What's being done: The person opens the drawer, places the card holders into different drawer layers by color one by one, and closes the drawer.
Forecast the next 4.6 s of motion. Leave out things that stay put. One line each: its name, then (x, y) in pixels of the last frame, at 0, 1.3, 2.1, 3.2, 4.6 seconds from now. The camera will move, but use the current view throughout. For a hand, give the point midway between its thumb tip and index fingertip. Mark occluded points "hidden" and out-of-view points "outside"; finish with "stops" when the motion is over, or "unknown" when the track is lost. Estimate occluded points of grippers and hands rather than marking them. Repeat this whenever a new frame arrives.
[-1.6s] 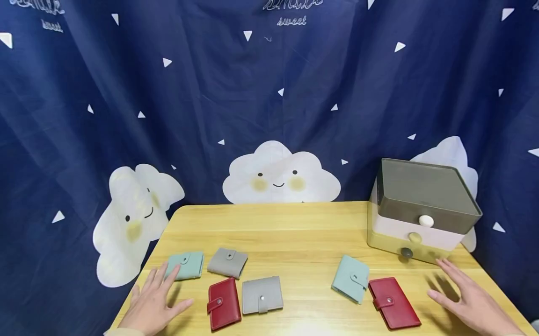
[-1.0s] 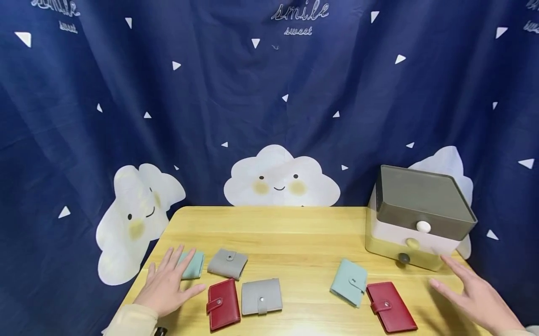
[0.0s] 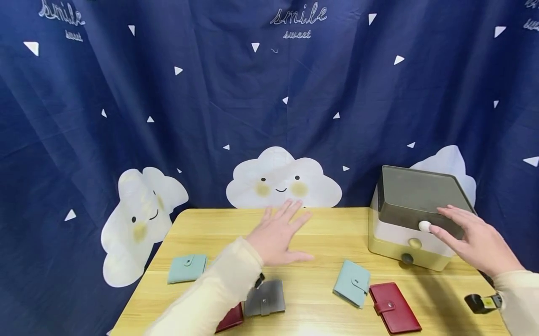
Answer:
three-tier plastic drawer box: (419, 215) (416, 214) (405, 211) (358, 206) (306, 204)
dark gray drawer with white knob: (423, 222) (423, 224) (409, 221) (361, 215) (308, 212)
left hand: (312, 235) (409, 223) (393, 221) (341, 216) (288, 216)
right hand: (438, 221) (429, 197) (414, 195) (364, 188) (309, 185)

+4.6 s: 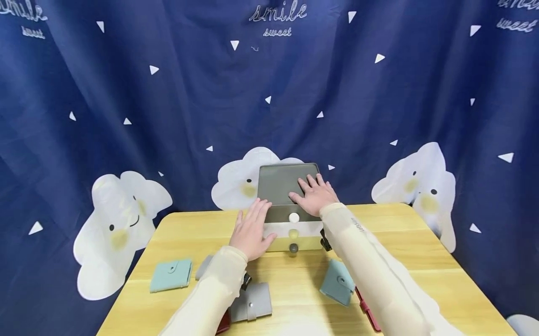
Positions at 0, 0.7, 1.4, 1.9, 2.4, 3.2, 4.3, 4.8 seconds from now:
left hand: (272, 219) (268, 218) (268, 219) (268, 219) (270, 219) (285, 227) (293, 218) (293, 220)

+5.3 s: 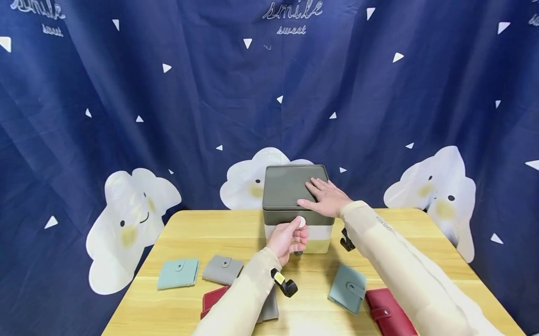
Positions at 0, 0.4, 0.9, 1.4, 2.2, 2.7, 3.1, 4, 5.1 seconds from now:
dark gray drawer with white knob: (299, 217) (299, 219) (300, 226) (300, 229) (302, 235) (302, 239) stops
left hand: (304, 224) (304, 228) (306, 242) (306, 249) (307, 261) (310, 269) (309, 273) (308, 274) (292, 267)

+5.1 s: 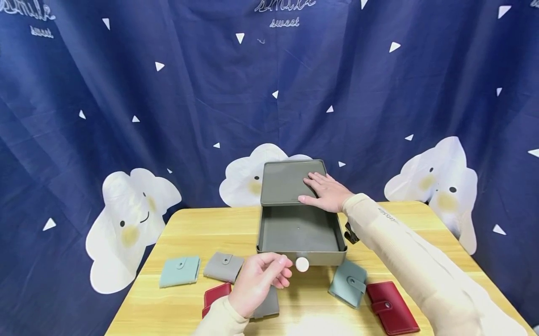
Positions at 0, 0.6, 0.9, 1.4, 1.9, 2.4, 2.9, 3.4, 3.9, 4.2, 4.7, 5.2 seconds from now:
left hand: (288, 264) (263, 252) (249, 246) (227, 247) (215, 253) (217, 257) (225, 263) (226, 267) (230, 264) (228, 265) (226, 263) (224, 261)

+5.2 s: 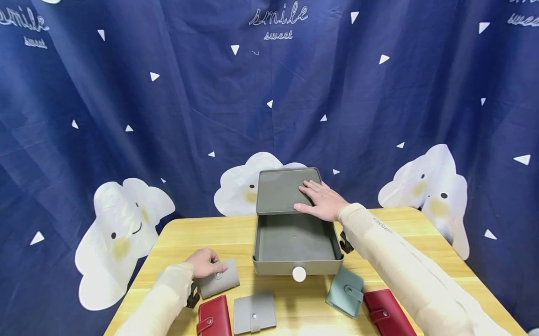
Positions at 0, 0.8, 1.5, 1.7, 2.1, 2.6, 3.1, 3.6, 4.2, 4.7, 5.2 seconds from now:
gray card holder: (219, 278) (218, 276) (218, 275) (218, 275) (217, 274) (213, 267) (213, 251) (224, 233) (235, 226) (247, 224) (262, 226)
left hand: (219, 271) (214, 271) (212, 272) (212, 274) (212, 272) (205, 266) (203, 248) (213, 233) (225, 225) (237, 221) (253, 221)

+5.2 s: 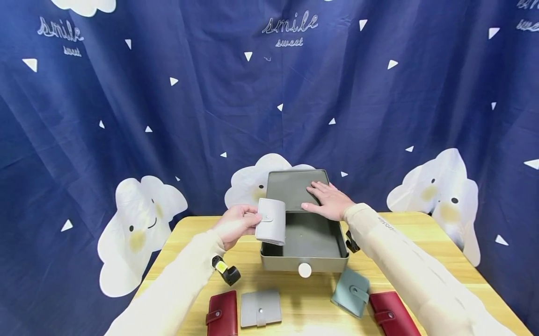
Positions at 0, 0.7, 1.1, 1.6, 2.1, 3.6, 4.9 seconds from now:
gray card holder: (270, 221) (287, 222) (296, 229) (304, 232) (308, 235) (326, 236) (324, 236)
left hand: (262, 217) (280, 217) (289, 223) (299, 229) (299, 231) (312, 235) (305, 223)

